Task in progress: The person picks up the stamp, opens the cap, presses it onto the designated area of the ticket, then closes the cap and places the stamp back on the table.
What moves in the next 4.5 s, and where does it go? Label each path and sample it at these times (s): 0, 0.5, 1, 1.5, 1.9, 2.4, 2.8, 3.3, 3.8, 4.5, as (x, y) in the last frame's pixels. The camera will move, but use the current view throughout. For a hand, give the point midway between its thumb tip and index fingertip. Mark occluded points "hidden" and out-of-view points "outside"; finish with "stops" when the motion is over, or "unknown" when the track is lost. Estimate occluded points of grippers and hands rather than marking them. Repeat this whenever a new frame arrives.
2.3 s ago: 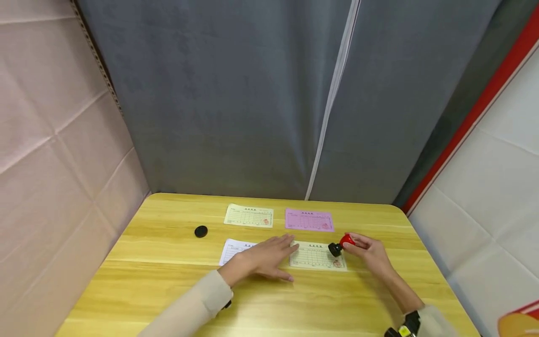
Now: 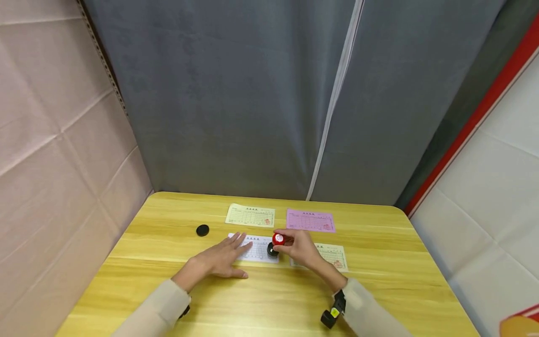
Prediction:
red and black stamp: (275, 244) (271, 249) (271, 249) (271, 249) (271, 250) (270, 249) (271, 249) (271, 250) (271, 249) (285, 238)
right hand: (273, 243) (267, 247) (267, 247) (267, 248) (267, 248) (267, 248) (267, 248) (267, 248) (268, 246) (287, 234)

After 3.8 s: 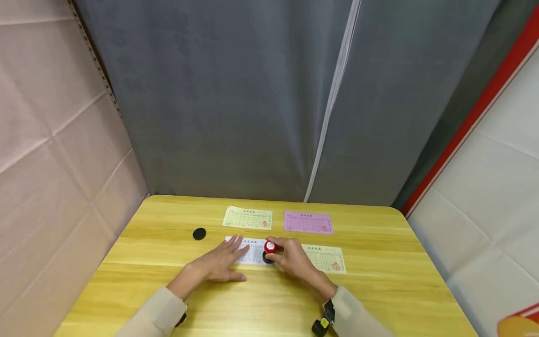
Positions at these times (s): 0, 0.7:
red and black stamp: (269, 252) (283, 240)
right hand: (266, 249) (285, 236)

